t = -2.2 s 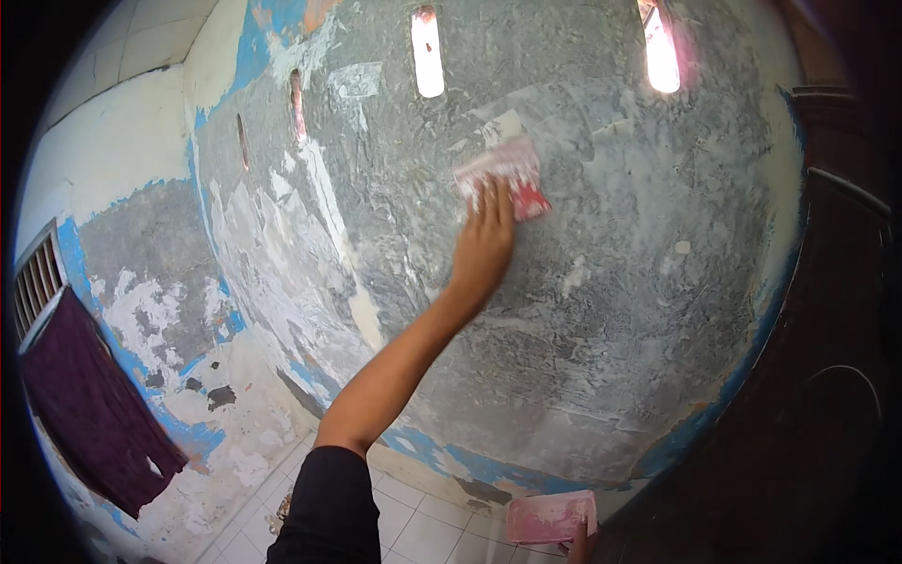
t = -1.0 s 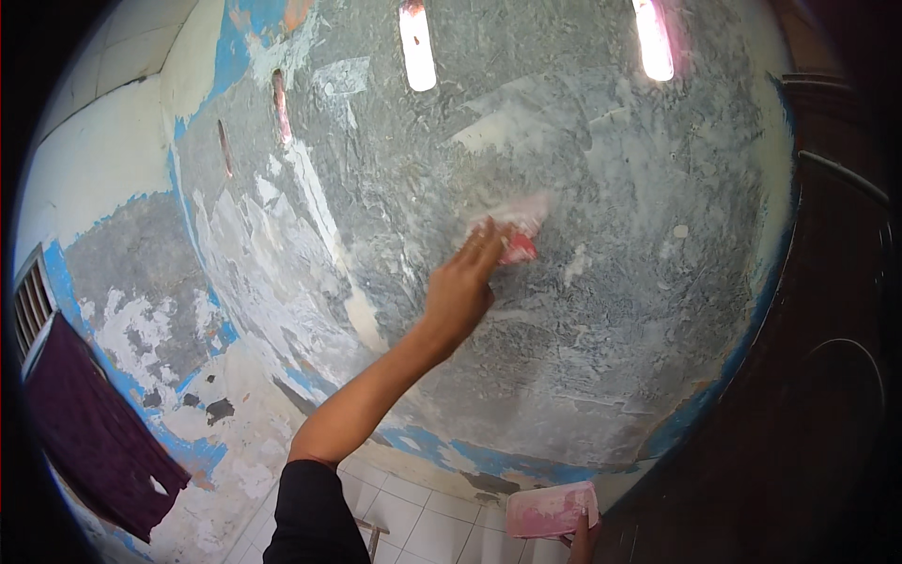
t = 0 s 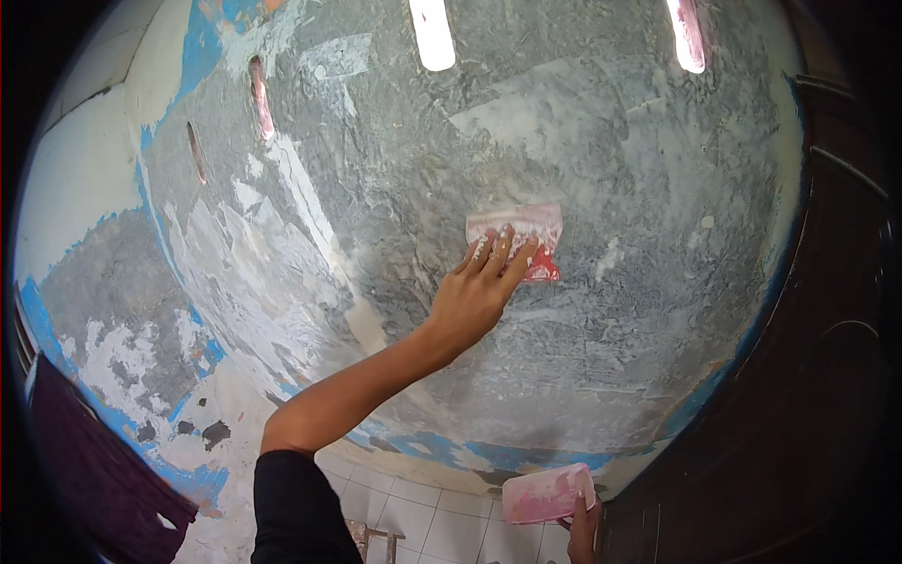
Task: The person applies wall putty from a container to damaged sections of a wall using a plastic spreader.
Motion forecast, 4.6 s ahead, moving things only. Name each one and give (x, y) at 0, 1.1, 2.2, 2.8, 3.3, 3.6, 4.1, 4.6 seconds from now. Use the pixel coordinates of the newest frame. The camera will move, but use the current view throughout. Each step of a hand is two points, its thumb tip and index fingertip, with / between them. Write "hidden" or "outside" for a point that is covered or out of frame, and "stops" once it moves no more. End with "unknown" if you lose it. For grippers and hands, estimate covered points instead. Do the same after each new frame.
red plastic spreader: (516, 243) (507, 206) (433, 149) (463, 183) (432, 160) (543, 261) (526, 272) (557, 215)
left hand: (487, 258)/(529, 227) (466, 244)/(498, 196) (426, 205)/(444, 155) (458, 237)/(483, 188) (441, 228)/(444, 170) (515, 288)/(542, 238) (486, 298)/(511, 252) (543, 257)/(561, 212)

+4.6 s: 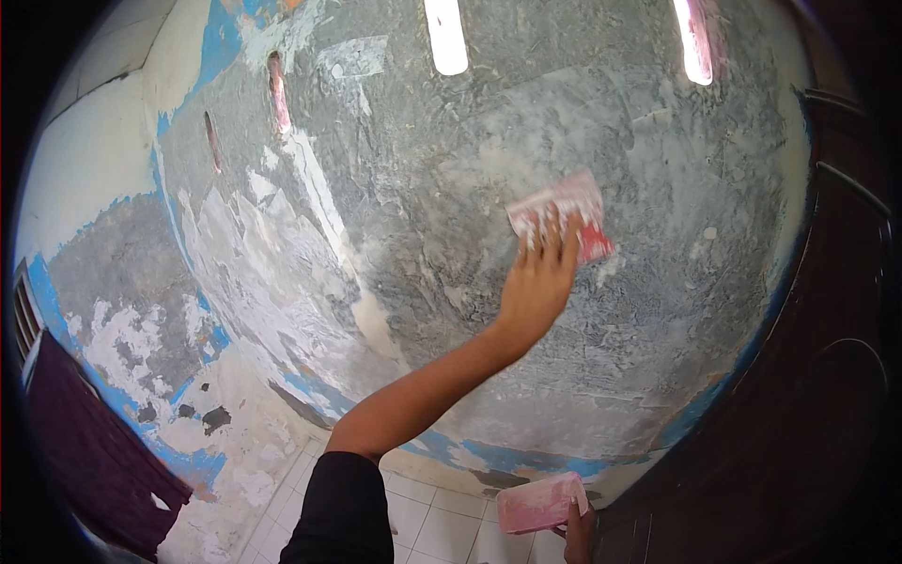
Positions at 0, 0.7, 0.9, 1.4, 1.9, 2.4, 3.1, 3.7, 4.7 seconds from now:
red plastic spreader: (562, 220) (533, 469) (535, 478) (540, 478) (533, 468) (538, 482) (552, 501) (523, 457) (497, 232)
left hand: (548, 260)/(567, 218) (519, 475)/(524, 466) (517, 491)/(528, 475) (517, 494)/(530, 476) (522, 488)/(528, 476) (523, 494)/(534, 480) (529, 506)/(538, 494) (505, 461)/(512, 451) (476, 264)/(490, 225)
right hand: (575, 500)/(576, 496) (597, 486)/(587, 474) (594, 489)/(580, 476) (599, 488)/(584, 474) (590, 487)/(581, 473) (587, 487)/(577, 475) (594, 496)/(577, 482) (600, 489)/(588, 477) (604, 495)/(590, 484)

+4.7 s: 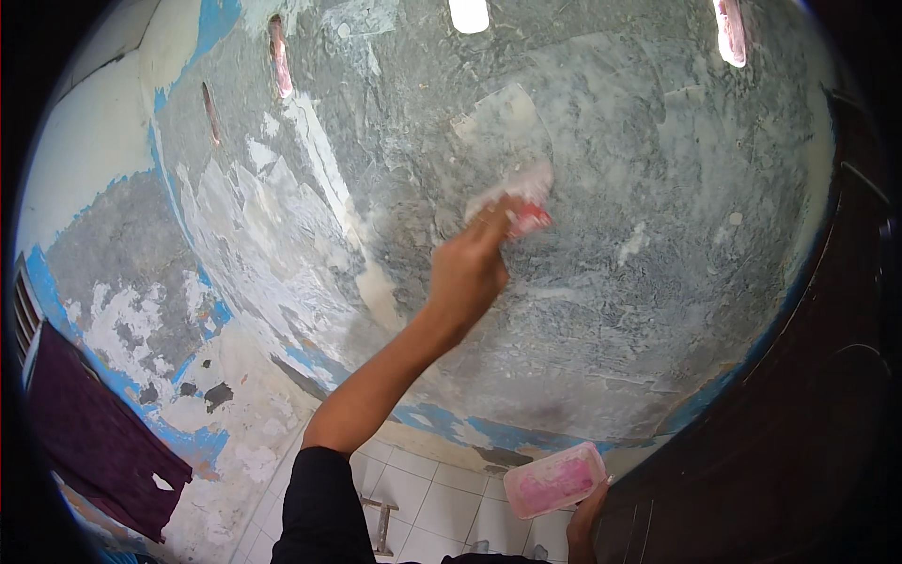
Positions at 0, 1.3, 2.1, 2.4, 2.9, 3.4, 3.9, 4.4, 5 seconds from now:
red plastic spreader: (516, 202) (399, 92) (535, 257) (410, 111) (532, 236) (480, 220) (513, 220) (457, 253) (465, 216)
pink plastic putty container: (555, 479) (548, 483) (553, 484) (558, 490) (563, 484) (560, 483) (547, 487) (540, 487) (522, 490)
left hand: (491, 236)/(509, 194) (403, 145)/(419, 105) (516, 284)/(542, 250) (418, 169)/(425, 124) (499, 269)/(532, 224) (445, 250)/(475, 211) (477, 252)/(504, 206) (426, 272)/(454, 235) (440, 259)/(455, 210)
right hand: (610, 480)/(595, 468) (602, 479)/(590, 469) (605, 480)/(594, 471) (608, 485)/(596, 474) (616, 482)/(601, 471) (612, 477)/(594, 466) (599, 481)/(585, 471) (595, 481)/(580, 468) (574, 488)/(564, 475)

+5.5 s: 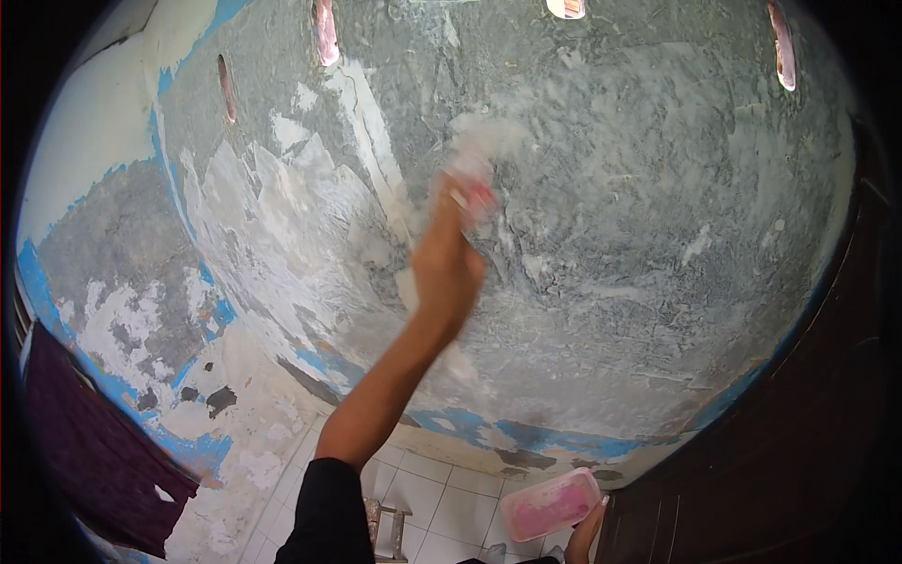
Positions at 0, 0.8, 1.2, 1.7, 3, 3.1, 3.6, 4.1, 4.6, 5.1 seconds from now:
red plastic spreader: (471, 188) (534, 274) (481, 170) (566, 215) (517, 334) (532, 431) (478, 508) (491, 496) (506, 492) (516, 487)
pink plastic putty container: (551, 505) (548, 506) (539, 509) (555, 513) (539, 517) (534, 518) (516, 506) stops
left hand: (461, 238)/(477, 189) (511, 302)/(537, 266) (487, 227)/(475, 178) (535, 252)/(571, 213) (498, 358)/(516, 325) (512, 444)/(522, 427) (478, 512)/(484, 502) (481, 505)/(491, 492) (493, 503)/(503, 492) (500, 498)/(512, 486)
right hand: (606, 500)/(591, 494) (601, 498)/(588, 491) (594, 502)/(581, 494) (605, 514)/(588, 510) (591, 510)/(578, 503) (585, 509)/(573, 505) (563, 496)/(555, 483) (554, 494)/(546, 481) (556, 493)/(546, 481) (560, 485)/(549, 474)

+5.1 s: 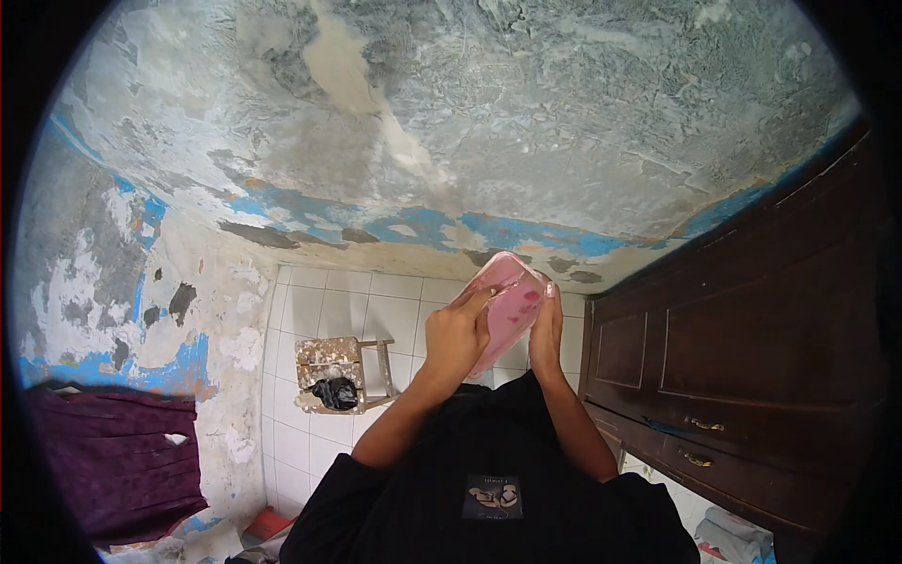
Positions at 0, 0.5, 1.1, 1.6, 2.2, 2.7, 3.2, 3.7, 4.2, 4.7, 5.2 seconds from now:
red plastic spreader: (499, 293) (513, 277) (488, 238) outside hidden outside outside outside (215, 38) (263, 0) (226, 5)
pink plastic putty container: (498, 312) (505, 298) (529, 257) (507, 246) (489, 250) (499, 256) (490, 256) (480, 260) stops
left hand: (481, 310)/(494, 293) (488, 295)/(498, 277) (470, 240)/(474, 227) outside unknown
right hand: (550, 288)/(533, 274) (554, 271)/(539, 257) (591, 240)/(570, 226) (571, 231)/(549, 221) (550, 231)/(535, 226) (561, 239)/(548, 233) (548, 235)/(533, 231) (535, 235)/(520, 233) (531, 235)/(516, 235) (535, 241)/(519, 240) (536, 243)/(521, 239)

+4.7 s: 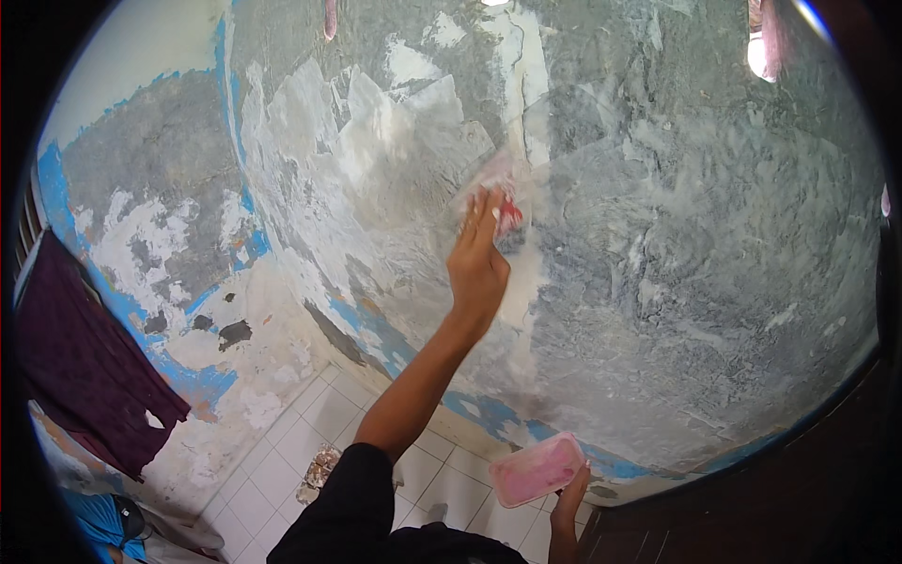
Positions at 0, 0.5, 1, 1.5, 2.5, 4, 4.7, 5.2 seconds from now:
red plastic spreader: (493, 196) (462, 173) (523, 91) (592, 205) (586, 243) (583, 248) (520, 368) (536, 455)
left hand: (500, 252)/(513, 209) (472, 221)/(464, 181) (540, 157)/(530, 98) (561, 254)/(593, 203) (552, 277)/(570, 228) (565, 290)/(590, 247) (509, 389)/(516, 375) (520, 469)/(529, 458)
right hand: (588, 463)/(574, 458) (588, 465)/(576, 457) (600, 476)/(588, 468) (605, 474)/(592, 467) (593, 474)/(580, 467) (594, 475)/(583, 465) (595, 476)/(589, 463) (587, 470)/(574, 454)

